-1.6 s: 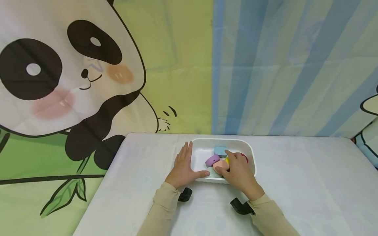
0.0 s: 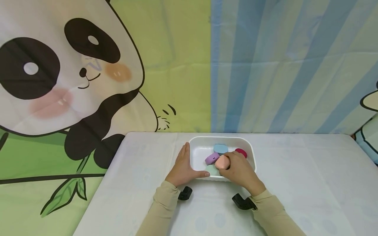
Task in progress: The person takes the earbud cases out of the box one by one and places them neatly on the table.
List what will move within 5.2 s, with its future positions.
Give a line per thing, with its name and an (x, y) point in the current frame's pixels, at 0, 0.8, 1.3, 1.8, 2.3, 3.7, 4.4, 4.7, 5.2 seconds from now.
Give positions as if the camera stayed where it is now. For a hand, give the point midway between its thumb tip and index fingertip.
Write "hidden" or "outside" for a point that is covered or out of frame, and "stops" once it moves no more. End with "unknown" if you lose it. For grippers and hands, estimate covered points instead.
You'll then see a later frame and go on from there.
pink earbud case: (223, 163) (233, 155) (242, 152) (251, 149) (258, 149) (260, 156) stops
right hand: (221, 164) (233, 156) (242, 152) (251, 149) (257, 148) (260, 154) (259, 151) (258, 149) (252, 146)

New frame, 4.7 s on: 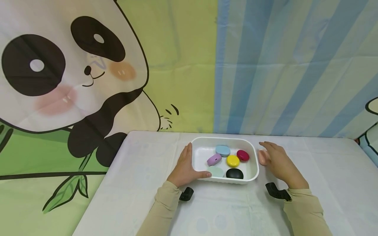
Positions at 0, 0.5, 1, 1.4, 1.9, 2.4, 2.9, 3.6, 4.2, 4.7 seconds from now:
purple earbud case: (214, 159) (214, 159) (214, 159) (214, 159) (214, 159) (213, 159) (212, 160) (215, 158) (223, 156) (230, 154)
right hand: (260, 151) (255, 148) (241, 148) (227, 150) (215, 155) (209, 160) (208, 162) (213, 160) (220, 158) (227, 156)

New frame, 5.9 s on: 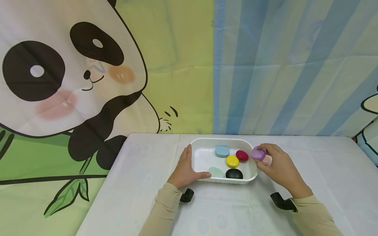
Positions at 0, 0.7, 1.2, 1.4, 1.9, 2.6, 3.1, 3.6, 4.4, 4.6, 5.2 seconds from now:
purple earbud case: (258, 154) (272, 154) (277, 156) stops
right hand: (257, 156) (269, 157) (275, 157) (275, 158) (276, 159) (274, 155) (261, 150) (247, 152) (225, 151) (222, 152) (219, 155)

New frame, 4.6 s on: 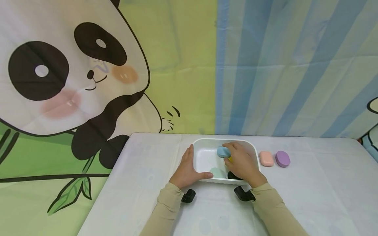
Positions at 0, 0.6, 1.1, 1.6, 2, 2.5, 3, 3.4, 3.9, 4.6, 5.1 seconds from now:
light blue earbud case: (224, 152) (222, 152) (222, 154) (222, 156) (222, 157) (222, 156) (224, 152) (228, 150) (235, 147) (252, 149) (264, 151)
right hand: (224, 153) (221, 155) (221, 156) (222, 158) (221, 158) (220, 158) (223, 153) (226, 151) (233, 149) (251, 149) (262, 152)

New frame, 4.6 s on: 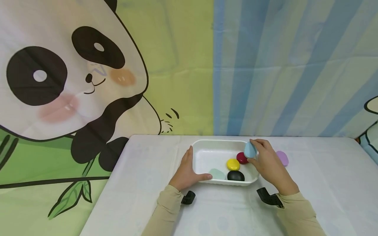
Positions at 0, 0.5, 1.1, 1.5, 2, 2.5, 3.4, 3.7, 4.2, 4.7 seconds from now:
light blue earbud case: (250, 150) (262, 152) (277, 152) (285, 154) (292, 157) (293, 160) stops
right hand: (249, 150) (260, 153) (277, 153) (286, 154) (292, 156) (294, 159) (295, 156) (289, 151) (262, 150) (237, 157)

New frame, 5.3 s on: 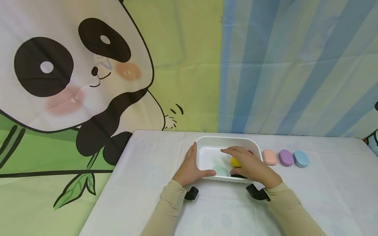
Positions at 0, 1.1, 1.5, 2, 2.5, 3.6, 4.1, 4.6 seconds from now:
mint green earbud case: (221, 171) (221, 171) (221, 169) (224, 163) (228, 161) (247, 158) (257, 160) (267, 163)
right hand: (225, 162) (219, 173) (220, 170) (223, 164) (228, 162) (246, 159) (258, 162) (266, 165)

